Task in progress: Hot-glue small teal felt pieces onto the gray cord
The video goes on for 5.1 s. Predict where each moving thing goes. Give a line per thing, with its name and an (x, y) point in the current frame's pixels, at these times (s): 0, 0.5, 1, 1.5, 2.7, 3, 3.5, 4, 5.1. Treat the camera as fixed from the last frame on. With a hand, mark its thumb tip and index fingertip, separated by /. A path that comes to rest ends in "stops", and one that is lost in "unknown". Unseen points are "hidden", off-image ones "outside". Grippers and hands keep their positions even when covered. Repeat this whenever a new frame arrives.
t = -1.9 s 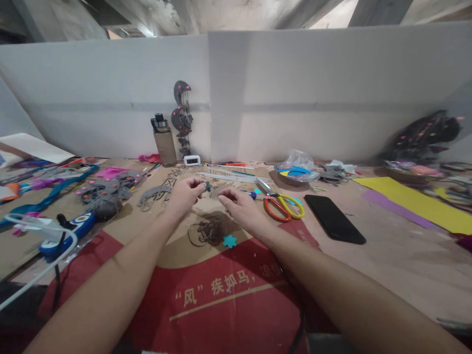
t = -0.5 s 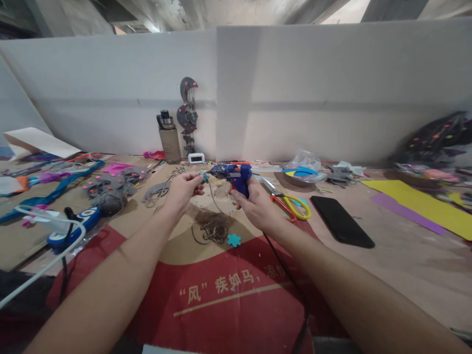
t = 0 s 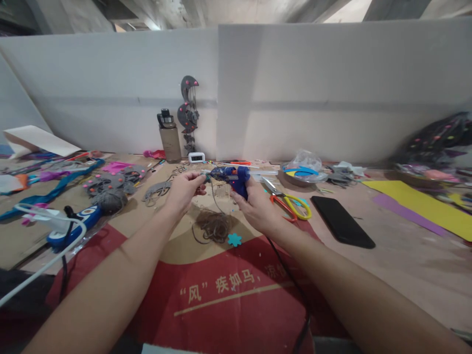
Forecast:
blue hot glue gun: (235, 176) (234, 176) (234, 176) (245, 191) hidden hidden hidden hidden hidden
small teal felt flower: (208, 178) (207, 178) (207, 177) (211, 177) (229, 188) stops
left hand: (209, 175)/(205, 178) (209, 175)/(205, 178) (208, 175)/(204, 177) (212, 176)/(208, 179) (230, 188)/(227, 188) (228, 187)/(225, 186) (231, 188)/(228, 186) (233, 191)/(233, 188) (231, 189)/(228, 187)
right hand: (233, 191)/(230, 177) (232, 191)/(230, 178) (233, 190)/(231, 178) (244, 194)/(251, 199) (232, 189)/(233, 189) (236, 187)/(236, 189) (233, 185)/(233, 193) (234, 184)/(234, 195) (233, 188)/(235, 186)

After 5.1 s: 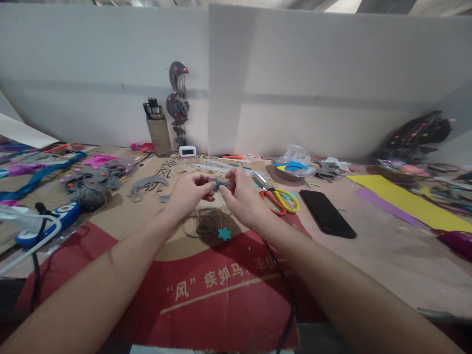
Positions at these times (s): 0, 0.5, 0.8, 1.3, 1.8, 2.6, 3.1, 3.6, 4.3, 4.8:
small teal felt flower: (218, 184) (220, 184) (220, 183) (221, 182) (220, 184) (221, 185) (218, 186) (217, 184) (228, 179) (230, 176)
left hand: (220, 184)/(217, 182) (223, 184)/(221, 181) (225, 185)/(224, 182) (226, 186)/(226, 185) (222, 186)/(223, 187) (222, 183)/(221, 181) (220, 182)/(217, 184) (220, 181)/(215, 183) (197, 175)/(194, 179) (194, 178)/(193, 185)
right hand: (223, 183)/(224, 181) (227, 178)/(226, 186) (223, 179)/(225, 188) (224, 178)/(223, 190) (221, 179)/(221, 192) (227, 181)/(225, 181) (223, 183)/(223, 181) (222, 181)/(220, 182) (232, 179)/(242, 182) unknown

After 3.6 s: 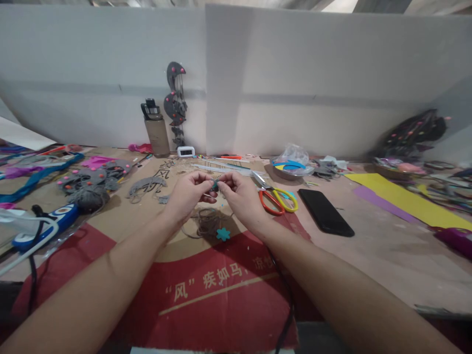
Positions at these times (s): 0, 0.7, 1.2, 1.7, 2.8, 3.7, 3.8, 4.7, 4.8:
small teal felt flower: (215, 185) (227, 179) (228, 176) (230, 174) (223, 183) (220, 183) (220, 183) (212, 205) (212, 205)
left hand: (218, 181)/(213, 183) (195, 175)/(192, 180) (193, 179)/(192, 185) (195, 179)/(200, 178) (223, 178)/(222, 178) (220, 183)/(223, 179) (219, 181)/(223, 177) (219, 181)/(217, 186) (222, 182)/(219, 185)
right hand: (220, 182)/(218, 183) (230, 179)/(240, 182) unknown

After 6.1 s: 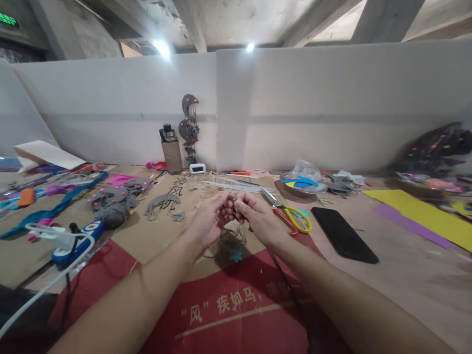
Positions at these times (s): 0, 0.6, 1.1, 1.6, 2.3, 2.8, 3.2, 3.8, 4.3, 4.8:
small teal felt flower: (226, 228) (230, 236) stops
left hand: (231, 196)/(233, 197) (230, 194)/(230, 197) (236, 200)/(234, 199) (240, 202)/(237, 200) (232, 194)/(231, 195) (237, 196)/(237, 199) (235, 202)/(237, 202) (228, 191)/(234, 197) (180, 211)/(181, 210) (221, 231)/(223, 230)
right hand: (236, 200)/(239, 209) (229, 208)/(238, 211) (236, 202)/(235, 204) (234, 200)/(240, 205) (235, 200)/(236, 201) (237, 202)/(235, 203) (234, 203)/(237, 206) (236, 199)/(237, 209) (235, 204)/(235, 210) (232, 215)/(234, 217)

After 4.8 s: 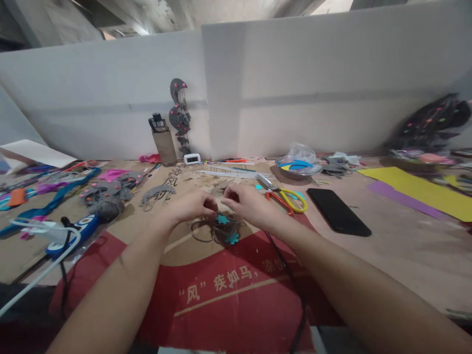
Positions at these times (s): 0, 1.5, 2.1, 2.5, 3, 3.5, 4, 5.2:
blue hot glue gun: (223, 192) (223, 192) hidden hidden hidden hidden hidden (245, 171)
small teal felt flower: (223, 219) (211, 172) (225, 180) (226, 182) (216, 179) (212, 174) (227, 181) (208, 172)
left hand: (215, 216)/(217, 215) (209, 174)/(208, 177) (222, 182)/(221, 185) (225, 182)/(225, 183) (216, 175)/(215, 181) (211, 172)/(210, 174) (225, 185)/(226, 180) (207, 172)/(204, 173)
right hand: (224, 199)/(227, 202) (231, 210)/(228, 215) (223, 187)/(225, 178) (228, 184)/(229, 190) (223, 192)/(220, 198) (226, 184)/(224, 189) (232, 178)/(233, 185) (245, 185)/(246, 181)

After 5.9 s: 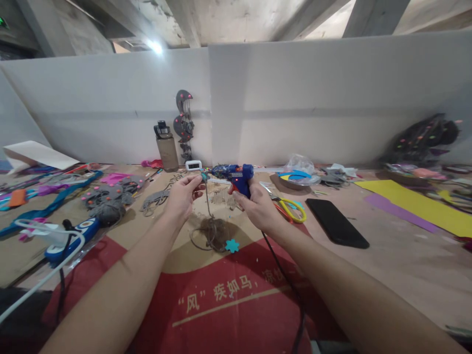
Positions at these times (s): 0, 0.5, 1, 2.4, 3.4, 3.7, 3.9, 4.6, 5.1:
blue hot glue gun: (238, 176) (235, 177) (234, 178) hidden (232, 199) stops
small teal felt flower: (204, 176) (204, 177) (205, 177) (206, 177) (223, 185) (224, 186) (224, 186) (226, 190) (226, 192)
left hand: (204, 176)/(201, 178) (205, 176)/(203, 177) (206, 176)/(204, 177) (207, 177)/(205, 178) (223, 185)/(222, 185) (223, 185)/(221, 186) (224, 185)/(222, 184) (226, 188)/(225, 188) (226, 189)/(225, 191)
right hand: (235, 191)/(231, 186) (232, 192)/(231, 175) (232, 192)/(231, 174) unknown

